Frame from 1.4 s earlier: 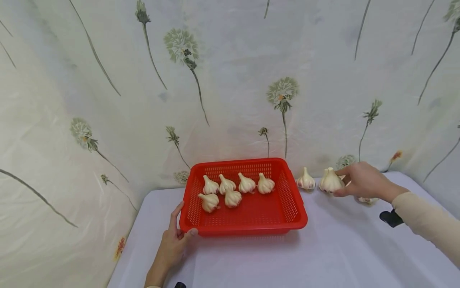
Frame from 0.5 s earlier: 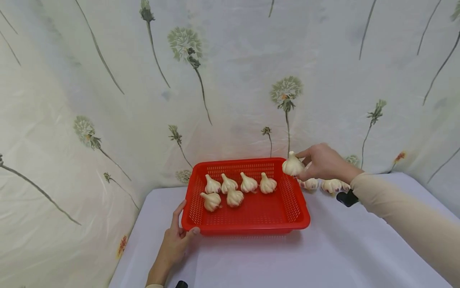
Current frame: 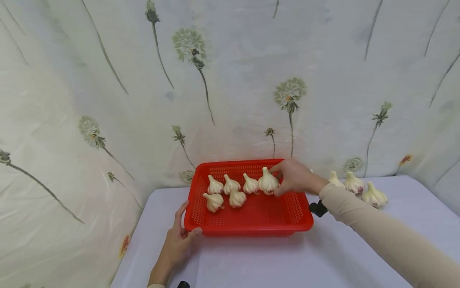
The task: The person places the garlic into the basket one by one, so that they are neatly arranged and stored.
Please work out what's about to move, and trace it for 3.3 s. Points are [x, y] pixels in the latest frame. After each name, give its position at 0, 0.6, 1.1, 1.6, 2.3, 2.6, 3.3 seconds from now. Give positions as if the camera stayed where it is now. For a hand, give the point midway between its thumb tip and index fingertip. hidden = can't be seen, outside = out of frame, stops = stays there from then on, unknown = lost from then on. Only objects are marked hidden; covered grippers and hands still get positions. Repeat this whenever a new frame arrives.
white garlic bulb: [268, 182] [261, 188] [257, 195] stops
right hand: [279, 182] [271, 191] [266, 195] [267, 197] [267, 195] [266, 194] [285, 178]

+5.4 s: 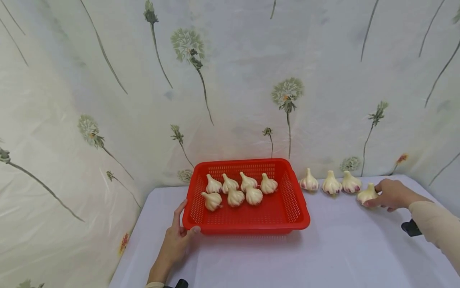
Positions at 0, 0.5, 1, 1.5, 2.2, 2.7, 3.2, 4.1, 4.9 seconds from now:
yellowish garlic bulb: hidden hidden [362, 178] [324, 167] [280, 181] [273, 186] [273, 192] [272, 196] [272, 199]

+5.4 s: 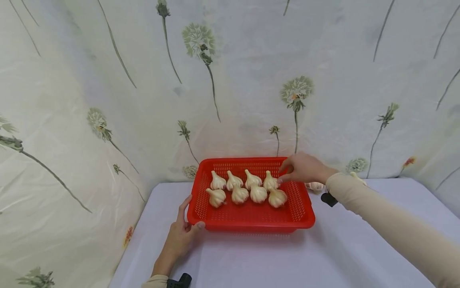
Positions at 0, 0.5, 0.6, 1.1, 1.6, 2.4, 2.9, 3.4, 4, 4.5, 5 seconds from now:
white garlic bulb: [315, 186] [315, 186] [315, 186] [317, 181] [314, 180] [311, 181] [314, 168] [304, 153] [270, 169] [241, 184] [224, 202]
right hand: [286, 177] [314, 167] [316, 171] [317, 182] [315, 183] [315, 184] [317, 173] [310, 161] [274, 169] [248, 186] [232, 201]

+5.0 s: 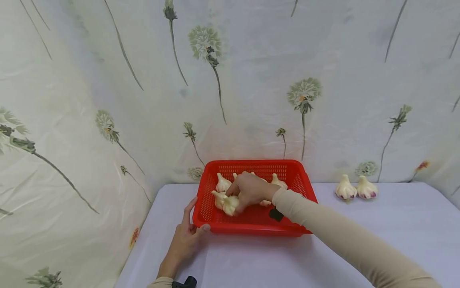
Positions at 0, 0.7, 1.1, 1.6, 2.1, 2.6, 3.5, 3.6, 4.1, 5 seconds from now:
white garlic bulb: [230, 205] [223, 214] stops
right hand: [238, 204] [231, 214] [232, 217] [232, 215] [230, 214] [237, 204] [327, 174] [341, 177] [351, 189] [348, 190]

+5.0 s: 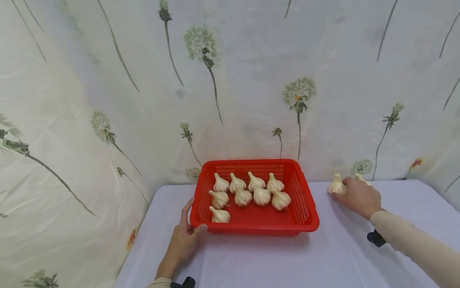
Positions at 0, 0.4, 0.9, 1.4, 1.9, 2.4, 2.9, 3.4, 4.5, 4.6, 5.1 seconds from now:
white garlic bulb: [337, 186] [335, 187] [335, 186] [341, 177] [326, 166] [294, 170] [273, 180] [253, 194] [242, 212] stops
right hand: [344, 188] [343, 190] [342, 188] [346, 180] [331, 170] [302, 173] [281, 182] [261, 195] [251, 212] stops

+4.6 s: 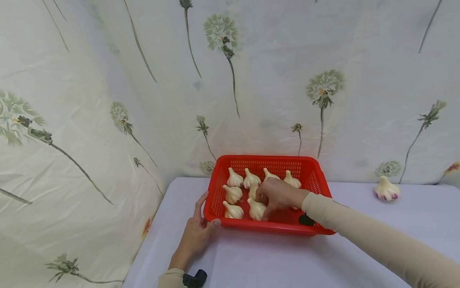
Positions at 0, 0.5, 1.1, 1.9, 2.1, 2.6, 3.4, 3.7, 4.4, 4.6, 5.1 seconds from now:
right hand: [266, 210] [266, 209] [269, 210] [278, 198] [292, 190] [346, 170] [389, 190] [391, 191] [390, 192] [390, 192] [387, 189]

